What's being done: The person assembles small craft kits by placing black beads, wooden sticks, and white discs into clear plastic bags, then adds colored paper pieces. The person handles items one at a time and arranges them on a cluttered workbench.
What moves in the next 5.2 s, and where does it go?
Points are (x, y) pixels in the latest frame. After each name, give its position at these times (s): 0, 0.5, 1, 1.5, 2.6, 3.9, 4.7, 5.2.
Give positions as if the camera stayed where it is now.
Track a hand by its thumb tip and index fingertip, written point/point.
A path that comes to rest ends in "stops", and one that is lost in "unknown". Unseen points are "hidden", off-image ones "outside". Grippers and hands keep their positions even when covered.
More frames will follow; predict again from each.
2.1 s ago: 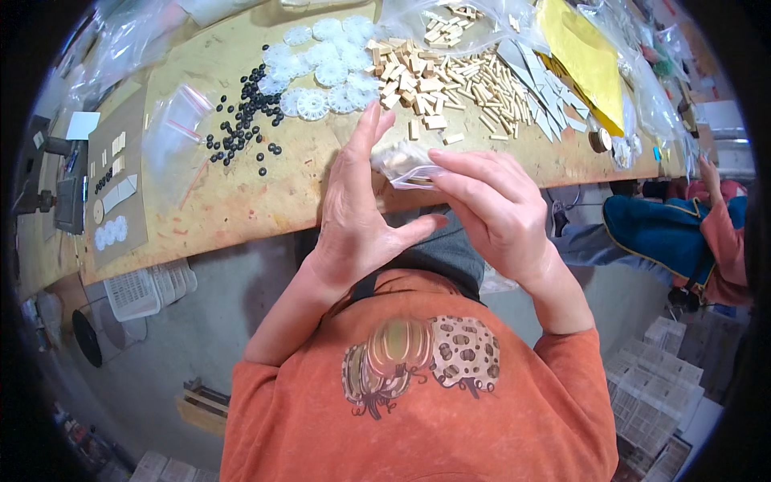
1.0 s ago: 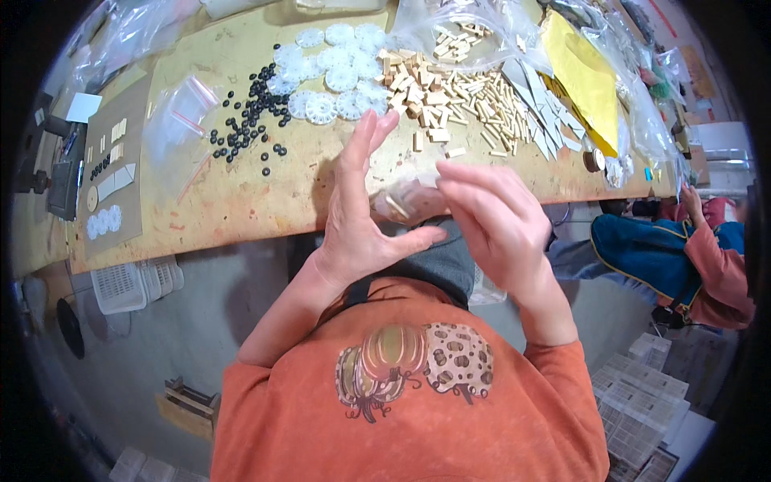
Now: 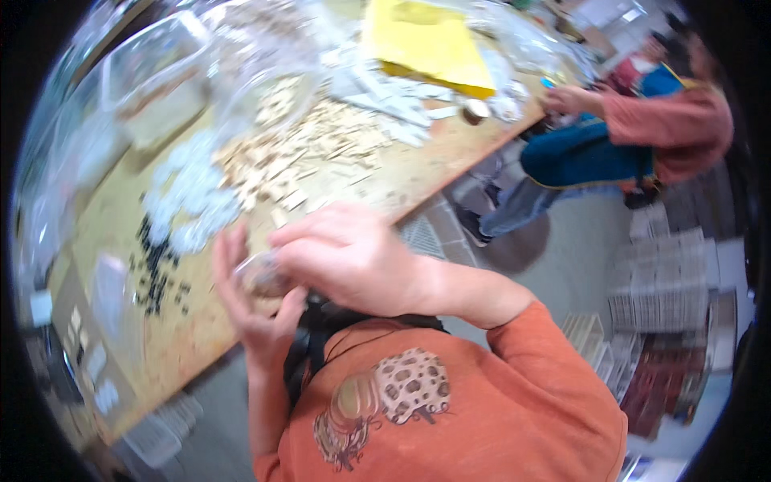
clear bag filled with kit parts: (264, 275) (340, 251) (463, 139) (439, 61) (452, 62) stops
small clear zip bag: hidden hidden hidden hidden hidden (282, 325) (293, 285) (279, 298)
left hand: (296, 284)/(221, 232) (293, 286)/(245, 229) (282, 282)/(261, 241) (299, 272)/(300, 252) (303, 296)/(297, 299) (253, 334)/(250, 327) (282, 325)/(285, 325) (288, 334)/(290, 329)
right hand: (298, 272)/(291, 263) (351, 230)/(343, 226) (492, 126)/(488, 125) (452, 73)/(450, 69) (378, 182)/(360, 178) (301, 337)/(300, 346) (291, 325)/(304, 328) (297, 317)/(306, 336)

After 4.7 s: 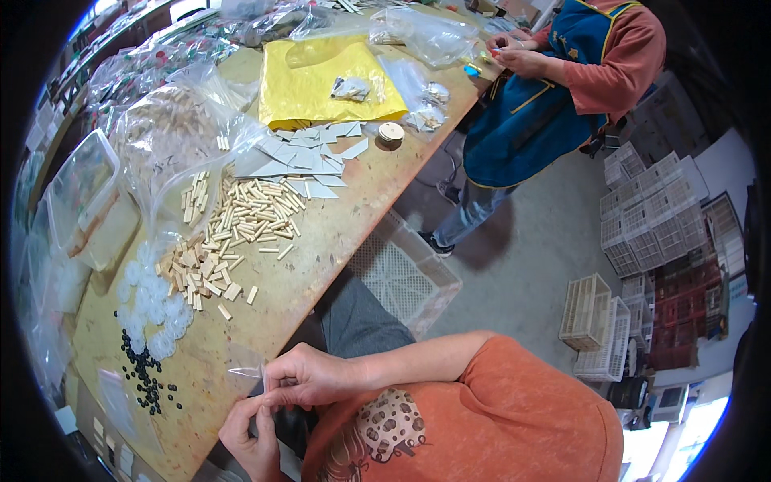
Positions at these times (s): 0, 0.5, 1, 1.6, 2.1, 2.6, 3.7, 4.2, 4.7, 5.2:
small clear zip bag: (249, 371) (242, 386) (261, 404) (290, 432) (288, 422) (287, 412) hidden hidden hidden hidden
handful of black beads: hidden hidden hidden hidden hidden (135, 356) (217, 403) (222, 412) stops
left hand: (262, 401)/(264, 400) (268, 408)/(267, 404) (290, 429)/(289, 425) (151, 377)/(131, 363) (152, 350)/(136, 344) (127, 350)/(131, 345) (171, 413)/(186, 350) (172, 409)/(183, 350) unknown
right hand: (263, 402)/(279, 401) (269, 393)/(283, 407) (303, 409)/(280, 398) (320, 423)/(302, 421) (317, 412)/(304, 409) (310, 403)/(305, 399) (272, 389)/(220, 390) (288, 409)/(248, 435) (285, 414)/(247, 440) (282, 408)/(239, 426)

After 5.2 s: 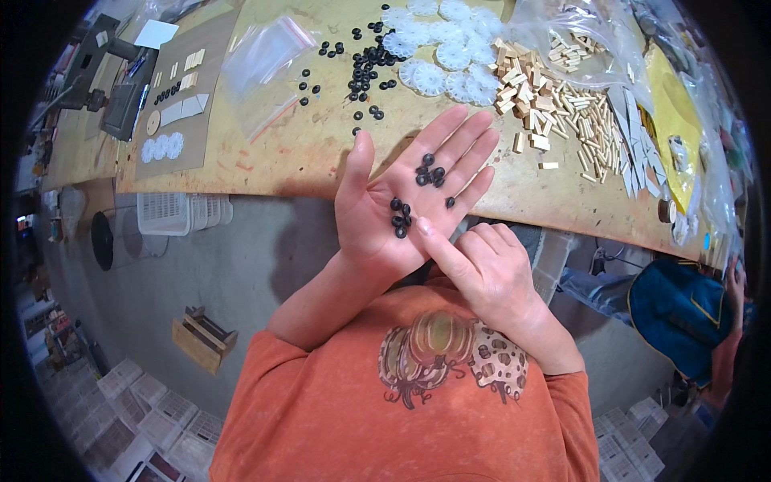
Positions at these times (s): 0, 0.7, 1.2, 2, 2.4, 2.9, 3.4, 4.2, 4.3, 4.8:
small clear zip bag: hidden hidden (455, 227) (461, 194) (452, 213) (441, 207) (425, 263) (433, 266) (433, 267) (529, 193)
handful of black beads: (416, 195) (411, 182) (409, 173) (420, 152) (410, 161) (373, 170) (378, 174) (387, 180) (389, 181) (381, 174)
right hand: (450, 253)/(412, 223) (462, 239)/(438, 191) (465, 219)/(466, 184) (451, 130)/(448, 114) (449, 148)/(454, 136) (446, 132)/(441, 109) (434, 255)/(392, 217) (450, 224)/(420, 178) (448, 227)/(420, 182) (562, 214)/(576, 168)

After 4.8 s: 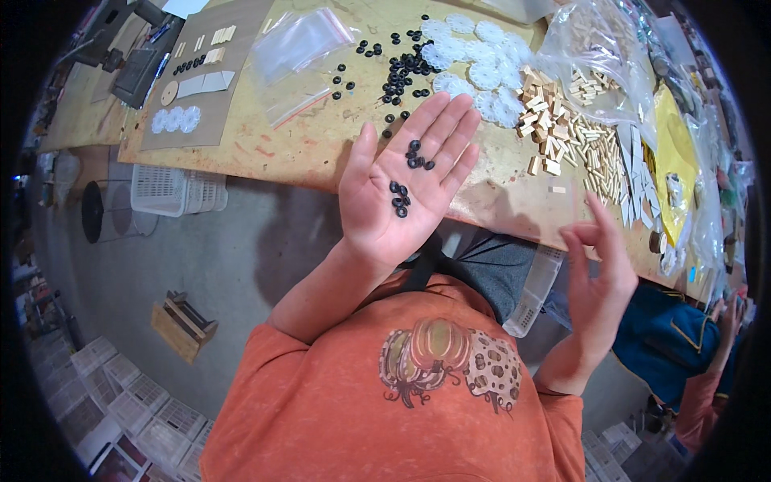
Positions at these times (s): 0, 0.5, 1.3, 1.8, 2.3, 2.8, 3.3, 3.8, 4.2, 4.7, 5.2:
small clear zip bag: (540, 213) (533, 210) (480, 202) (432, 191) (438, 191) (442, 195) (436, 208) (497, 231) (508, 233) (504, 235) (509, 229)
handful of black beads: (408, 178) (409, 176) (411, 172) (420, 174) (453, 174) (442, 190) (435, 203) hidden hidden hidden hidden
bunch of white plastic discs: hidden hidden hidden hidden hidden hidden hidden hidden (447, 92) (486, 138) (530, 201)
right hand: (567, 236)/(586, 195) (561, 224)/(566, 216) (489, 233)/(493, 210) (430, 227)/(434, 208) (437, 218)/(443, 203) (440, 229)/(449, 217) (449, 229)/(452, 213) (507, 259)/(520, 253) (517, 261)/(527, 257) (515, 259)/(526, 255) (518, 250)/(522, 240)

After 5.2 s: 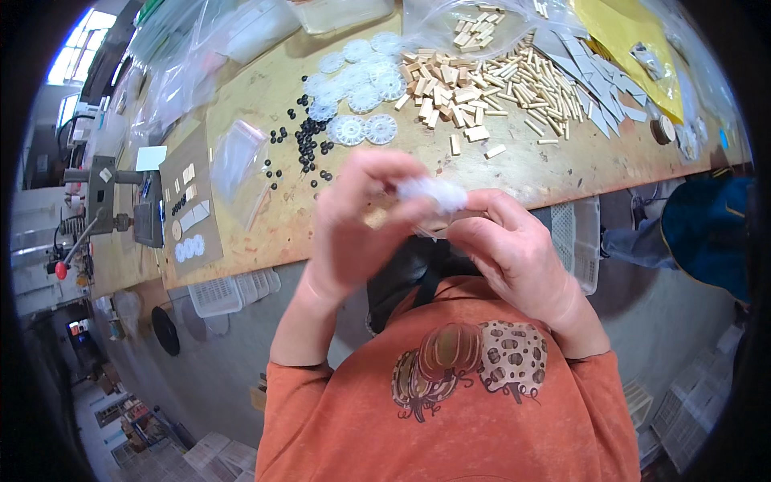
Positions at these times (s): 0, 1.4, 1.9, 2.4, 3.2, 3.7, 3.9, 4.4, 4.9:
small clear zip bag: (436, 227) (486, 228) (499, 227) (499, 225) (498, 230) (508, 231) (514, 232) (523, 222) (544, 204)
bunch of white plastic discs: (431, 194) (489, 227) (502, 227) (503, 229) (495, 233) (510, 232) (516, 230) (532, 223) (546, 216)
flat wooden block: (477, 134) (477, 134) (475, 133) (501, 214) hidden hidden hidden hidden hidden
narrow wooden blocks: hidden (472, 146) (472, 146) (470, 152) (485, 234) hidden hidden hidden hidden
left hand: (422, 193)/(417, 164) (457, 149)/(438, 141) (479, 154)/(464, 129) (481, 163)/(470, 144) (479, 253)/(502, 223) (479, 233)/(489, 224) (487, 233)/(496, 225) (522, 126)/(537, 109) (514, 93)/(514, 82)
right hand: (459, 241)/(454, 230) (504, 247)/(504, 237) (512, 247)/(513, 238) (516, 245)/(518, 234) (509, 251)/(508, 239) (525, 245)/(526, 238) (535, 240)/(540, 235) (540, 240)/(543, 233) (558, 191)/(561, 185)

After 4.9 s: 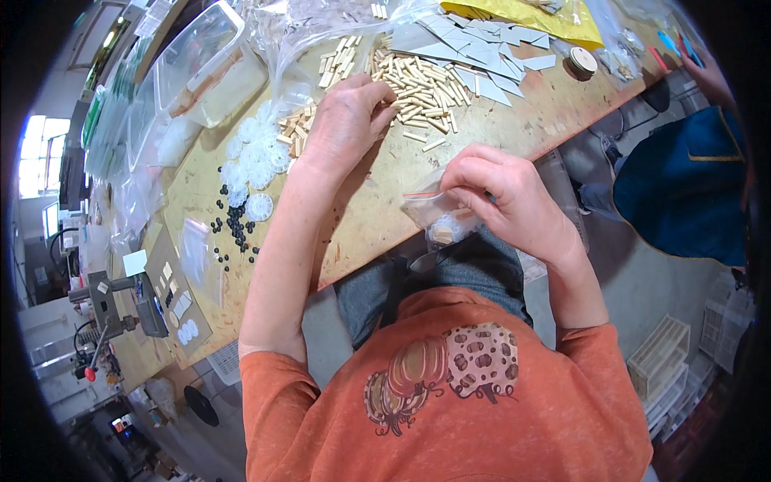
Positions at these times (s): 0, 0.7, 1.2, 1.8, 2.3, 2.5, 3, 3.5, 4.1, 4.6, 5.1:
small clear zip bag: (441, 214) (434, 217) (421, 225) (425, 224) (421, 227) (427, 224) (440, 222) (431, 226) (433, 224) (427, 232) (424, 227)
short wooden sticks: hidden hidden hidden (385, 139) (440, 213) (435, 224) hidden hidden hidden hidden hidden
short wooden sticks: (434, 145) (434, 145) (434, 145) (434, 145) (434, 145) (434, 145) (432, 143) (448, 213) (440, 226) hidden hidden
short wooden sticks: hidden hidden hidden hidden hidden hidden hidden hidden (415, 136) (448, 213) (431, 229)
left hand: (393, 107)/(389, 96) (390, 167)/(391, 160) (366, 143)/(366, 133) (374, 140)/(373, 130) (428, 215)/(426, 203) (411, 155)/(415, 141) (428, 145)/(422, 139) (436, 214)/(433, 202) (402, 138)/(393, 131) (430, 224)/(427, 219) (377, 114)/(376, 104)
right hand: (454, 194)/(454, 187) (453, 211)/(452, 202) (448, 234)/(446, 224) (449, 231)/(447, 224) (449, 236)/(448, 226) (454, 233)/(454, 225) (467, 231)/(468, 223) (457, 238)/(457, 228) (458, 236)/(460, 226) (451, 241)/(452, 231) (451, 239)/(453, 230)

